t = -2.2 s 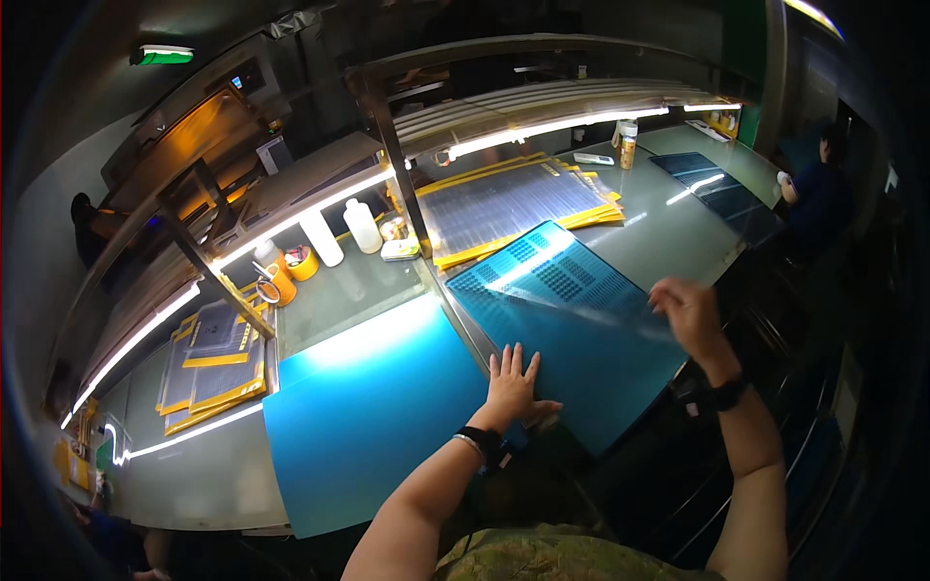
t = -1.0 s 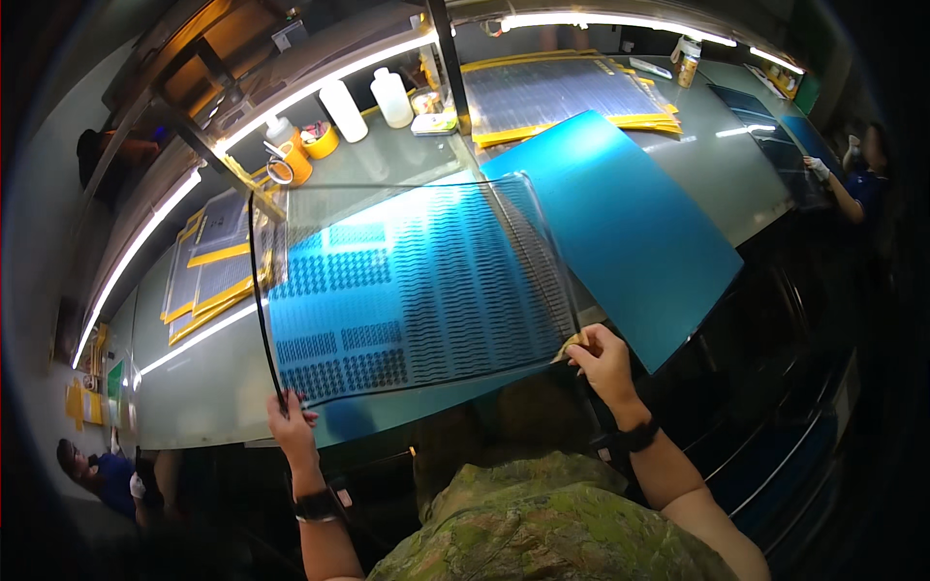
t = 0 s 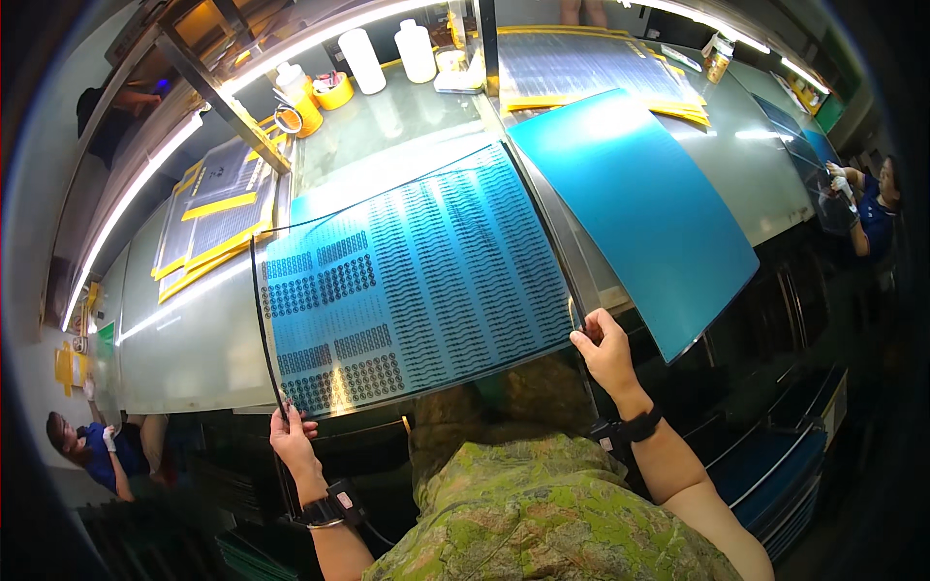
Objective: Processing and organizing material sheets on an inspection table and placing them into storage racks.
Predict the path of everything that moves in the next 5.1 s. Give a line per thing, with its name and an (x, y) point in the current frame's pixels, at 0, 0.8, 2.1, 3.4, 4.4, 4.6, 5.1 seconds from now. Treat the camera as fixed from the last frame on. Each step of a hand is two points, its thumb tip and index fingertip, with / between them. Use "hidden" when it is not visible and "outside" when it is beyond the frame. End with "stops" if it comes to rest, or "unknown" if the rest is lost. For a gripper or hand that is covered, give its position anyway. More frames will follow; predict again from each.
transparent film with fine black pattern: (411, 283) (411, 289) (415, 285) (392, 296) (392, 298) (405, 289) (408, 289)
left hand: (290, 407)/(291, 403) (283, 408)/(288, 406) (287, 408)/(292, 408) (275, 403)/(273, 400) (302, 414)/(301, 395) (305, 412)/(304, 392) (298, 337)/(288, 313)
right hand: (575, 334)/(586, 332) (576, 334)/(589, 334) (579, 330)/(591, 338) (576, 328)/(590, 326) (574, 321)/(560, 274) (549, 230)/(534, 200) (527, 178)/(512, 158)

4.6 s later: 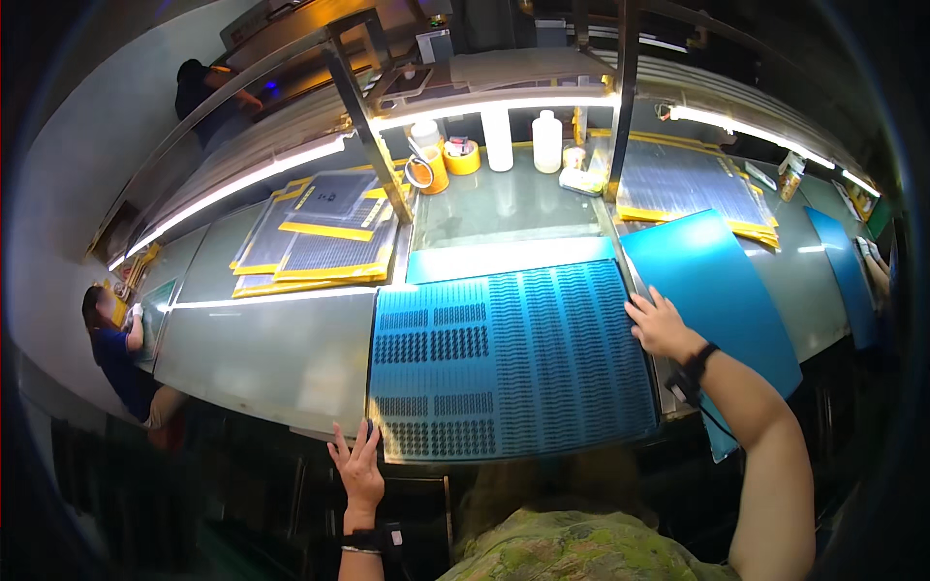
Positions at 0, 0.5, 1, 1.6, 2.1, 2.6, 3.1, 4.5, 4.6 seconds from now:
transparent film with fine black pattern: (509, 363) (508, 363) (509, 366) (518, 358) (485, 338) hidden hidden hidden hidden
blue coated panel: (509, 363) (509, 363) (509, 363) (509, 363) (481, 335) (520, 365) (509, 361) (517, 366) (517, 366)
blue coated panel: (719, 312) (719, 312) (719, 312) (719, 312) (719, 312) (719, 312) (702, 317) (729, 339) (730, 339)
left hand: (373, 450)/(378, 432) (386, 380)/(382, 355) (401, 311)/(382, 288) (377, 445)/(350, 421) (260, 367)/(267, 390) (422, 402)/(405, 343) (432, 405)/(409, 359) unknown
right hand: (636, 333)/(628, 304) (624, 283)/(614, 262) (628, 288)/(619, 264) (672, 436)/(667, 411) (697, 316)/(688, 308) (640, 260)/(632, 261) (778, 390)/(772, 409) (690, 458)/(693, 453) (692, 456)/(694, 453)

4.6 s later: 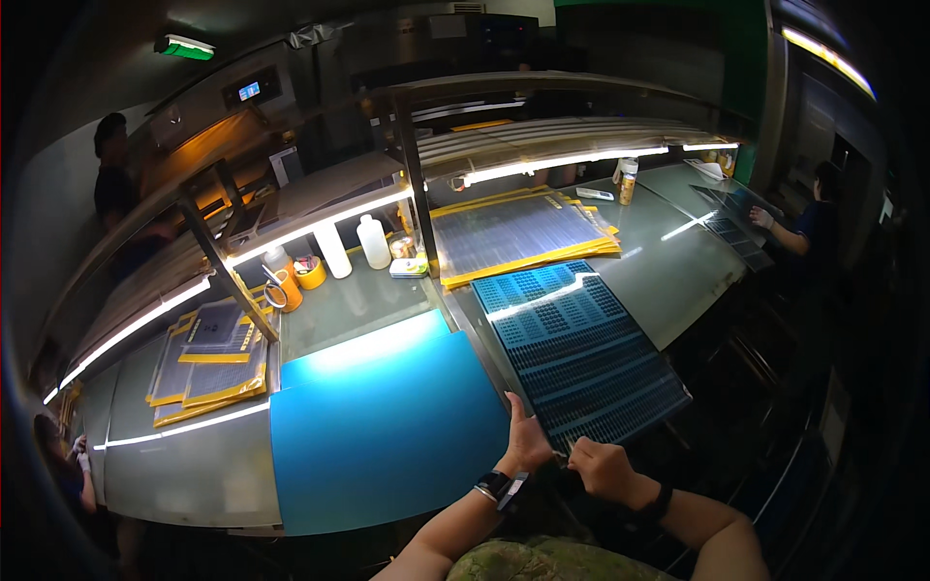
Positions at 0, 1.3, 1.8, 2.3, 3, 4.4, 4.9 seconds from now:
transparent film with dense black pattern: (578, 353) (447, 449) (395, 437) (398, 437) (379, 448) (388, 439) (395, 448)
left hand: (510, 390)/(570, 391) (308, 472)/(343, 453) (279, 522)/(280, 526) (280, 525)/(279, 528) (289, 530)/(285, 528) (293, 527)/(291, 514) (298, 416)/(279, 400)
right hand: (575, 465)/(576, 461) (622, 455)/(617, 446) (538, 456)/(539, 459) (538, 464)/(546, 464) (550, 459)/(555, 461) (482, 351)/(467, 334) (485, 355)/(470, 337)

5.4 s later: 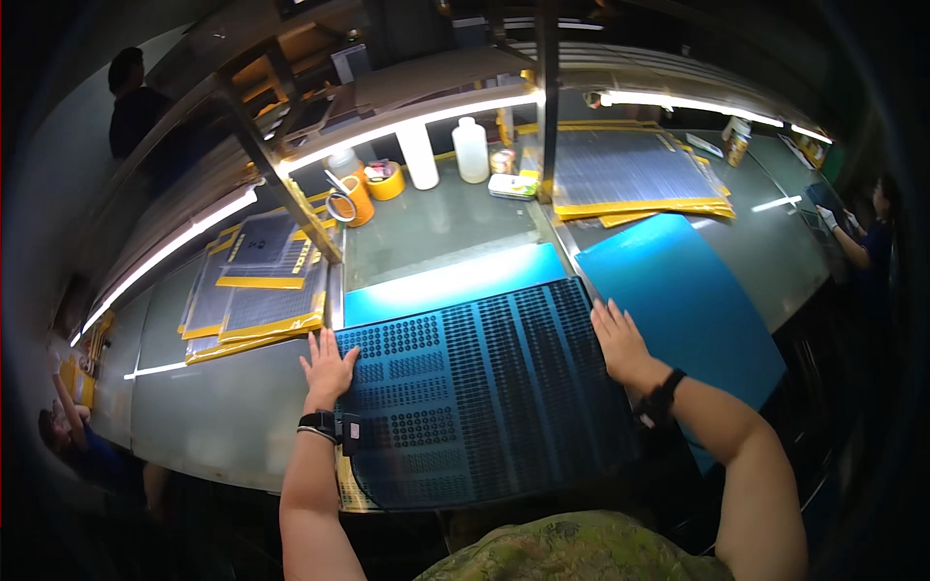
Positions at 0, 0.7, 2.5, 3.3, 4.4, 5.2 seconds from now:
blue coated panel: (480, 395) (475, 391) (700, 4) hidden hidden hidden
blue coated panel: (690, 312) (690, 312) (690, 312) (671, 321) (840, 401) (712, 446)
transparent film with dense black pattern: (480, 395) (478, 395) (686, 6) hidden hidden hidden
left hand: (357, 349)/(328, 330) (336, 494)/(315, 491) (500, 487)/(507, 473) (456, 497)/(465, 500) (456, 489)/(452, 489) (367, 517)/(362, 514)
right hand: (609, 345)/(598, 313) (629, 443)/(629, 450) (728, 63)/(716, 53) (752, 358)/(761, 353) (807, 463)/(798, 464) (680, 473)/(677, 478)

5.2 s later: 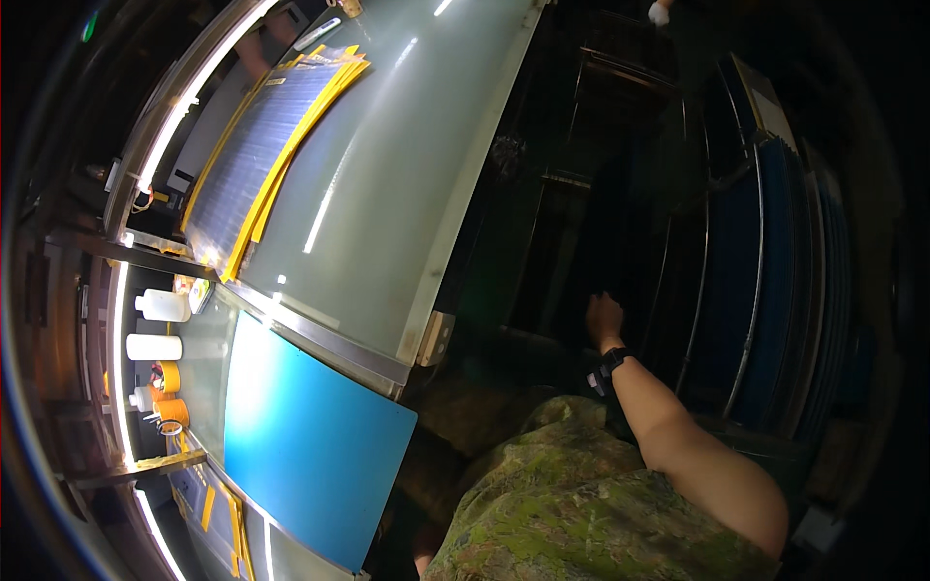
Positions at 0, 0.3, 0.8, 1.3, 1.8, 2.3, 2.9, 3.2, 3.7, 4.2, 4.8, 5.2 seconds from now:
blue coated panel: (607, 232) (599, 243) (595, 229) (591, 221) hidden hidden hidden hidden hidden hidden hidden hidden
left hand: (440, 537)/(439, 536) (442, 546)/(440, 545) (447, 524)/(445, 523) (449, 517)/(447, 516) (459, 505)/(457, 503) (443, 479)/(442, 475) (398, 547)/(393, 542) (351, 567)/(339, 574) (354, 546)/(340, 550) unknown
right hand: (592, 296)/(597, 299) (584, 298)/(590, 302) (580, 291)/(585, 295) (580, 275)/(583, 283) (523, 367)/(518, 349) (514, 412)/(471, 378) (514, 380)/(510, 380) (521, 377)/(492, 358) (524, 378)/(508, 366) (523, 379)/(526, 373) (522, 402)/(488, 368) (518, 399)/(485, 365)

